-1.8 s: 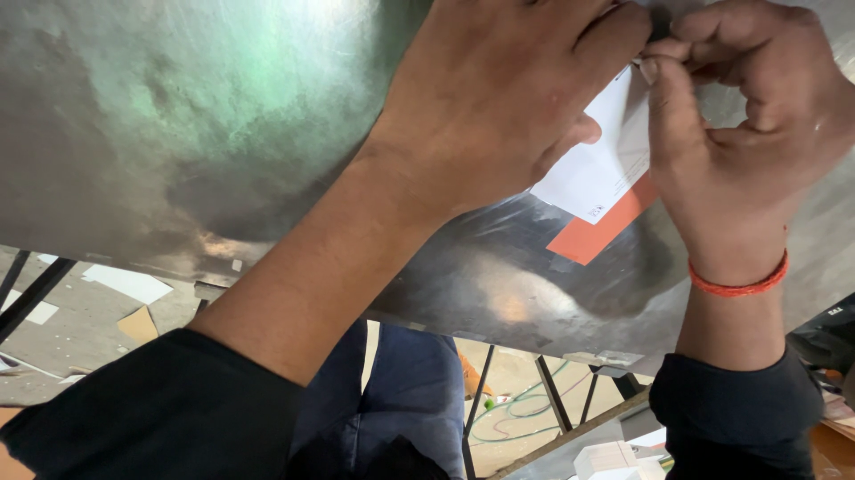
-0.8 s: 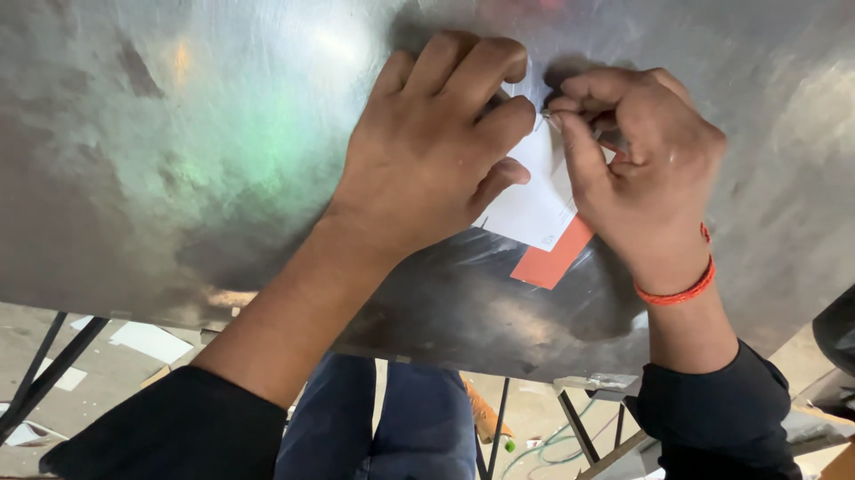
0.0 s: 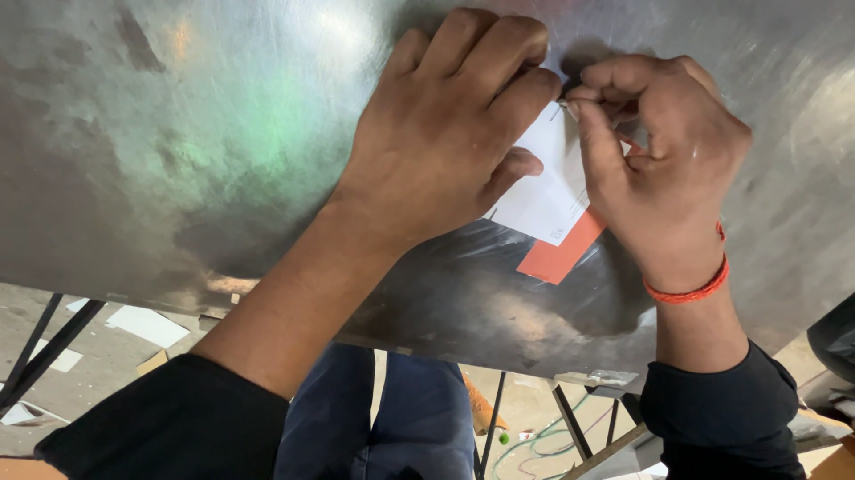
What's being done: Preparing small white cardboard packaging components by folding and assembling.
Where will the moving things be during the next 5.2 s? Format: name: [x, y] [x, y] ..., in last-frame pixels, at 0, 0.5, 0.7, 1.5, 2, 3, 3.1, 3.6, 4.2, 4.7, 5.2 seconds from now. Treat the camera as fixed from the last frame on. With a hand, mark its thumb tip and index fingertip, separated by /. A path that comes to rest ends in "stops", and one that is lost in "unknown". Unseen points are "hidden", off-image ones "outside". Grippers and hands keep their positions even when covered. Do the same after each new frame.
left hand: [532, 172]/[541, 92] [530, 175]/[537, 95] [532, 175]/[535, 98] [529, 171]/[530, 101] [530, 171]/[538, 118] [535, 162]/[550, 131] [536, 164]/[553, 130] [539, 163]/[558, 127] [543, 139]/[553, 117] [548, 139]/[528, 130] [540, 143]/[538, 129]
right hand: [586, 97]/[597, 102] [590, 103]/[595, 102] [579, 96]/[594, 102] [580, 101]/[588, 100] [585, 95]/[602, 103] [582, 91]/[602, 69] [591, 87]/[614, 57] [587, 107]/[595, 94] [585, 106]/[587, 102] [573, 116]/[583, 103] [587, 97]/[602, 85]

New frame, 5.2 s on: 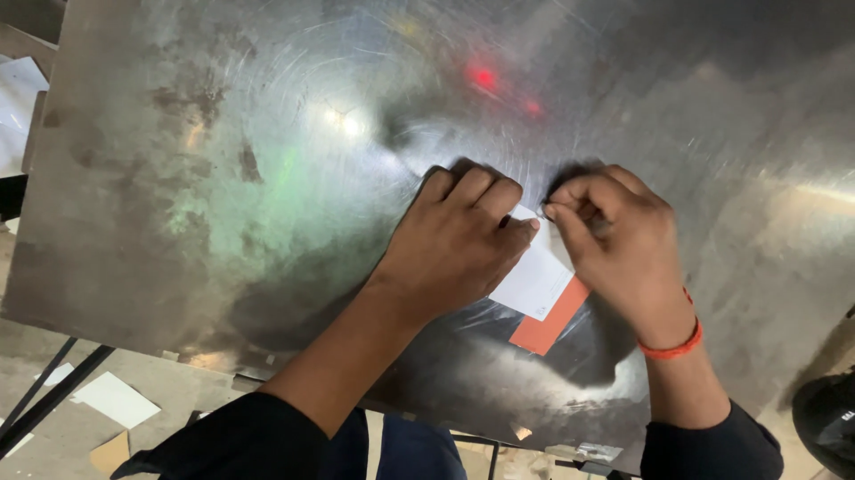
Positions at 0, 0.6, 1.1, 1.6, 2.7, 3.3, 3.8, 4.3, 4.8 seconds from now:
tiny folded white tab: hidden hidden hidden [583, 258] [563, 232] [597, 237] [580, 237] [577, 248] [575, 249]
left hand: [526, 242]/[523, 231] [528, 242]/[512, 238] [504, 268]/[520, 253] [519, 271]/[532, 257] [542, 258]/[548, 234] [546, 259]/[560, 239] [548, 260]/[561, 241] [542, 248]/[549, 242] [541, 254]/[548, 242]
right hand: [553, 206]/[562, 199] [551, 213]/[573, 205] [551, 221]/[564, 221] [596, 257]/[595, 246] [571, 235]/[573, 244] [612, 236]/[619, 236] [595, 235]/[598, 239] [588, 246]/[589, 246] [585, 245]/[582, 241]

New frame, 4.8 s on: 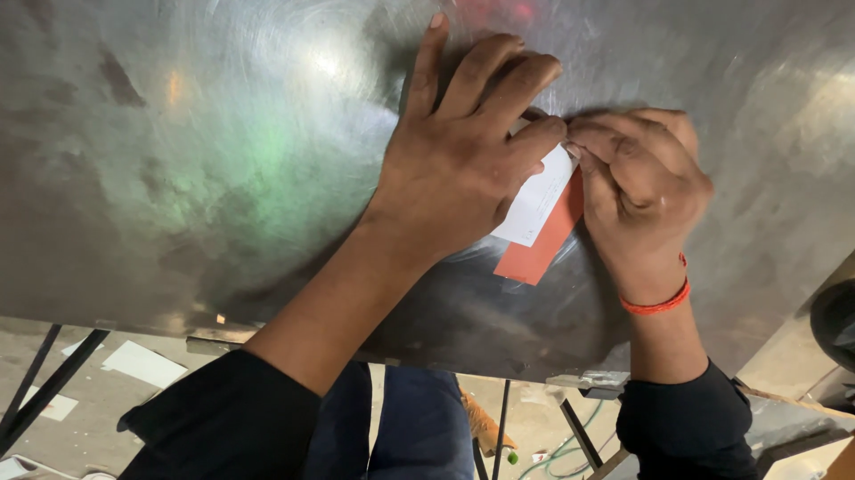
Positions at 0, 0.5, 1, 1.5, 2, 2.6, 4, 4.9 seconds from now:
white square card with punched hole: [522, 188] [522, 188] [522, 188] [522, 188] [522, 188] [522, 188] [522, 188] [507, 171]
tiny folded white tab: [570, 144] [566, 143] [580, 137] [586, 125] [588, 119] [585, 121] hidden [574, 103]
left hand: [529, 154]/[535, 139] [524, 150]/[538, 137] [536, 160]/[539, 149] [554, 157]/[566, 125] [554, 161]/[563, 130] [555, 157]/[544, 149] [465, 216]/[444, 107] [465, 188]/[477, 95]
right hand: [583, 139]/[577, 132] [587, 141]/[585, 128] [600, 130]/[596, 121] [594, 132]/[602, 119] [597, 130]/[604, 116] [589, 117]/[613, 108] [598, 249]/[569, 229] [557, 194]/[562, 193]

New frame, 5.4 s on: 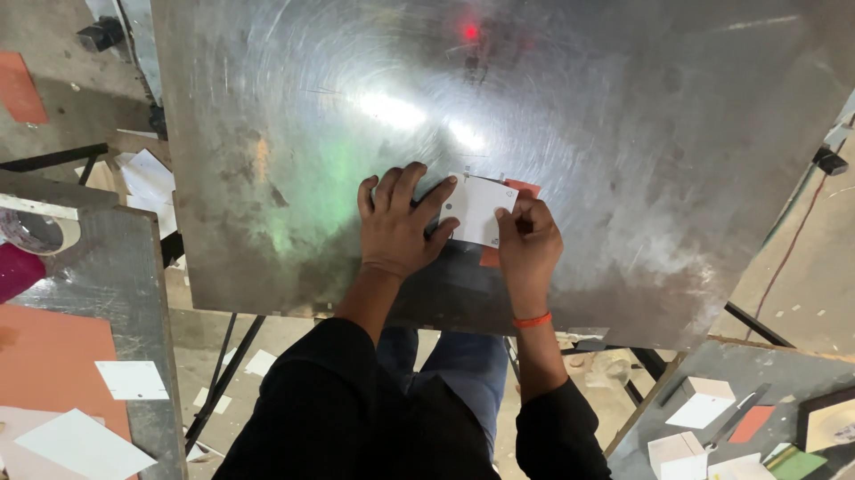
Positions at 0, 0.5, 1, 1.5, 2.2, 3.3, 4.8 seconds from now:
white square card with punched hole: [478, 212] [478, 212] [484, 266] [490, 411] outside outside outside
small metal cutting tool: hidden hidden [538, 285] [546, 425] outside outside hidden
left hand: [456, 222]/[450, 183] [457, 223]/[439, 174] [432, 220]/[431, 174] [382, 232]/[411, 222] outside [618, 460]/[613, 451] outside
right hand: [501, 211]/[513, 215] [498, 214]/[508, 212] [516, 274]/[513, 265] [529, 381]/[532, 382] outside outside outside

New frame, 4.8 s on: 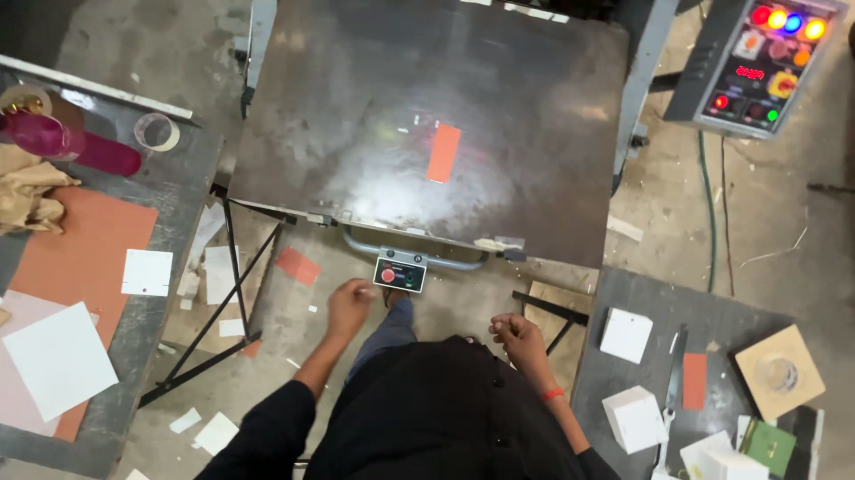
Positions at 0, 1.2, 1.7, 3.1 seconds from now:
left hand: [370, 290]/[371, 284] [362, 159]/[358, 165] stops
right hand: [498, 323]/[494, 322] [426, 123]/[428, 122] [437, 122]/[438, 119] [428, 128]/[430, 126]

